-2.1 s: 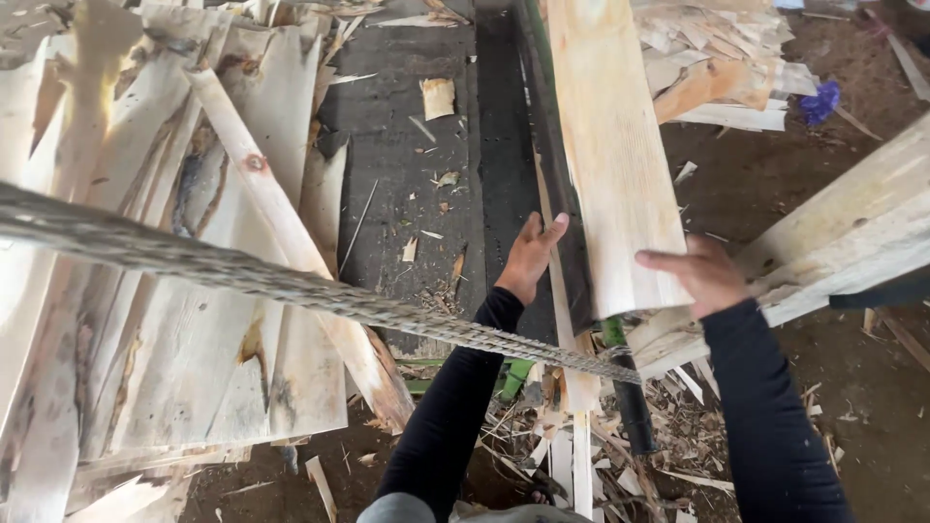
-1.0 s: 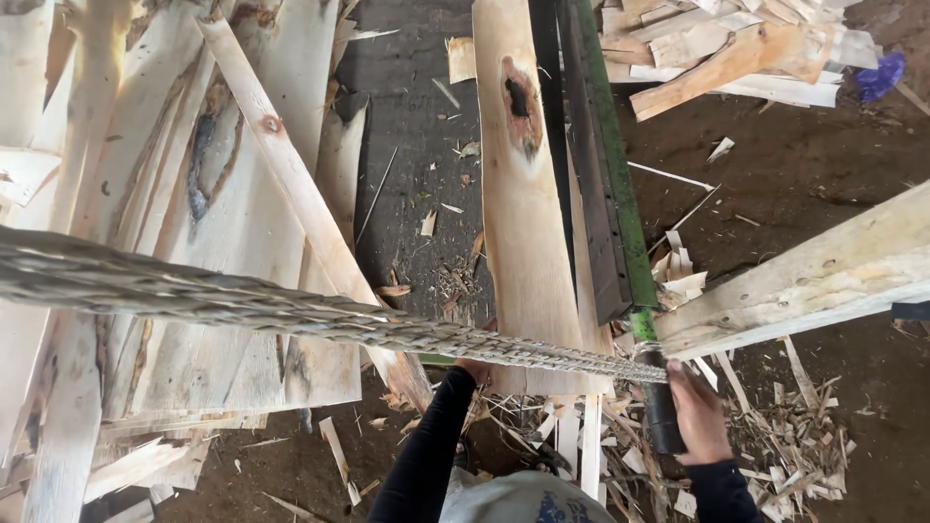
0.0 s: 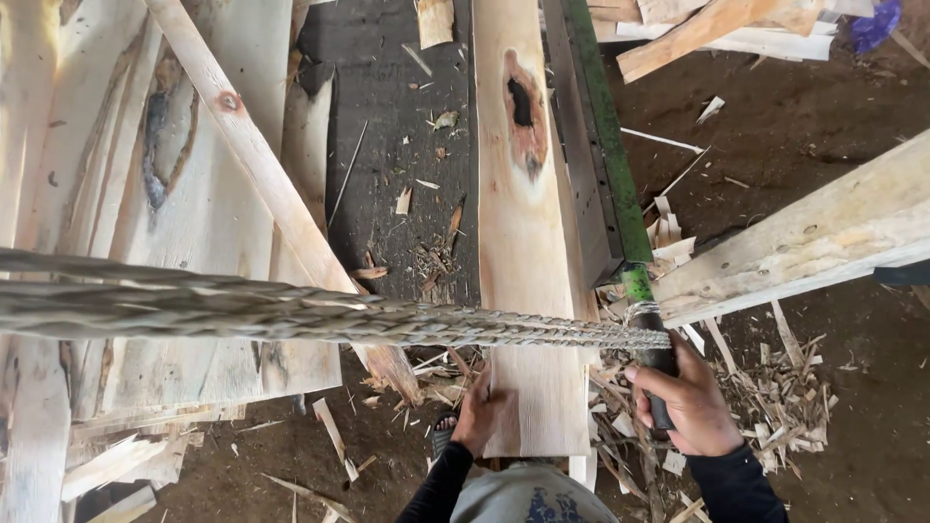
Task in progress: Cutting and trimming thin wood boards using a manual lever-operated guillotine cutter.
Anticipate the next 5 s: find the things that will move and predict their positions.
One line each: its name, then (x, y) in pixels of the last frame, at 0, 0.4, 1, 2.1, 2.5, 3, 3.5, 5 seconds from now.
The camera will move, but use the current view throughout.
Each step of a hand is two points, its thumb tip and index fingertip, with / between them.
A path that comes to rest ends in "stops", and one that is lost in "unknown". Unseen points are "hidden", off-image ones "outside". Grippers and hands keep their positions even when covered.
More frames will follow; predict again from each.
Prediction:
thin pale wood board: (523, 211) (542, 237) (547, 220) (545, 216) (546, 218) (537, 227) (538, 211) (548, 215)
green guillotine blade lever with black handle: (607, 174) (608, 174) (592, 180) (580, 176) (578, 197) (552, 206) (567, 197) (565, 208)
left hand: (509, 396)/(498, 366) (530, 434)/(520, 400) (552, 383)/(544, 363) (544, 364)/(540, 349) (547, 359)/(535, 338) (553, 356)/(544, 334) (545, 288)/(532, 268) (543, 279)/(536, 247)
right hand: (631, 375)/(633, 334) (630, 374)/(630, 338) (613, 377)/(620, 357) (607, 375)/(612, 339) (595, 384)/(609, 360) (587, 388)/(602, 366) (603, 388)/(612, 360) (595, 387)/(611, 364)

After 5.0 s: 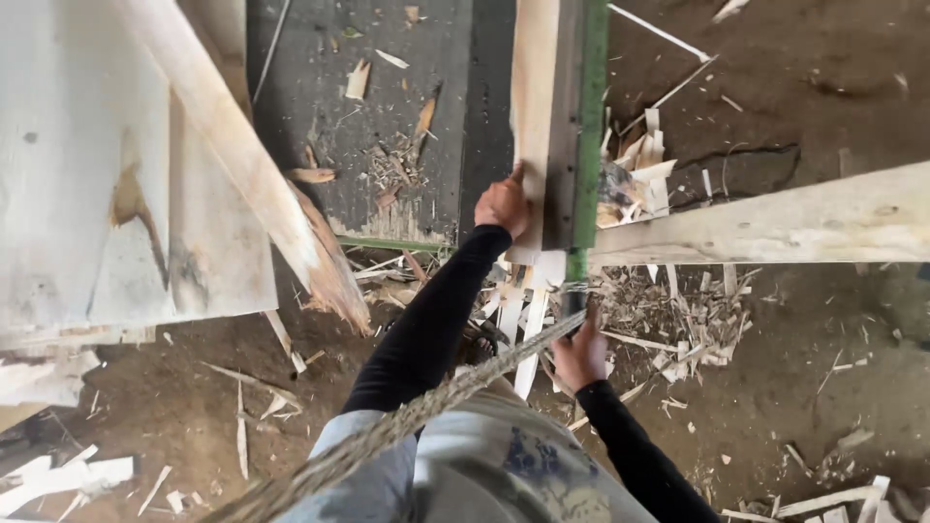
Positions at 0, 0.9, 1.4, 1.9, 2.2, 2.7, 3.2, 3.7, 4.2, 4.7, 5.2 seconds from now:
thin pale wood board: (533, 109) (502, 49) (480, 70) (486, 129) (463, 121) (386, 31) (429, 5) (352, 81) (207, 155) (123, 130) (207, 109)
green guillotine blade lever with black handle: (584, 138) (629, 83) (635, 108) (635, 108) (635, 108) (635, 108) (635, 108) (635, 108) (635, 108) (635, 108) (645, 106)
left hand: (516, 192)/(512, 150) (504, 252)/(482, 212) (509, 240)/(482, 208) (470, 214)/(477, 191) (464, 189)/(466, 176) (415, 135)/(414, 96) (429, 114)/(420, 77) (241, 183)/(229, 157) (283, 179)/(305, 179) (132, 157)/(134, 140) (170, 128)/(157, 118)
right hand: (559, 322)/(579, 298) (605, 321)/(577, 301) (494, 354)/(499, 305) (487, 341)/(505, 302) (499, 340)/(509, 310) (510, 334)/(523, 331) (458, 346)/(474, 344) (484, 310)/(484, 297) (481, 311)/(485, 297) (601, 305)/(585, 286) (605, 334)/(648, 246)

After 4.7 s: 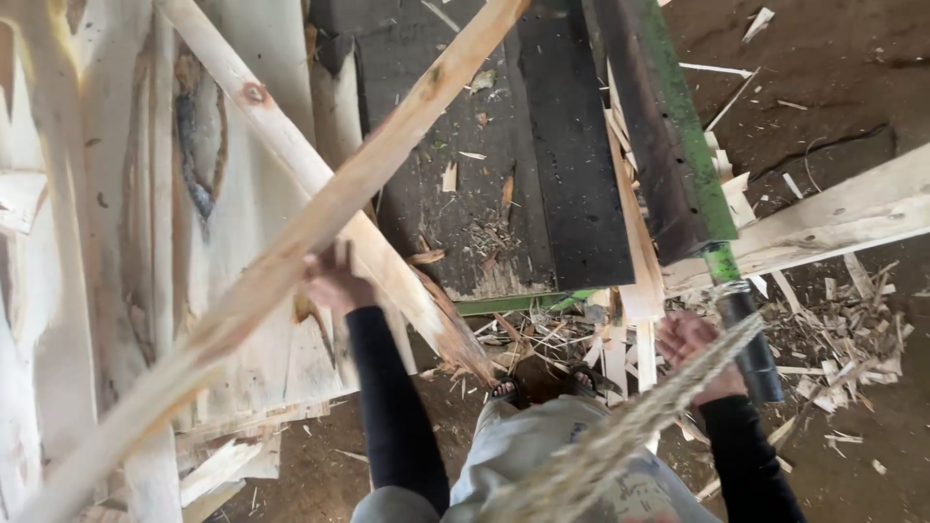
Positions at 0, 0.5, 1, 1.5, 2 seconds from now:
thin pale wood board: (298, 240) (345, 217) (361, 216) (364, 219) (325, 159)
green guillotine blade lever with black handle: (676, 145) (692, 144) (666, 159) (654, 163) (670, 141)
left hand: (304, 257)/(302, 246) (324, 234)/(312, 229) (372, 218)/(355, 219) (371, 224)/(351, 220) (343, 177)/(311, 161)
right hand: (695, 324)/(674, 311) (706, 341)/(726, 257) (688, 339)/(708, 307) (685, 340)/(697, 321) (690, 336)/(701, 326)

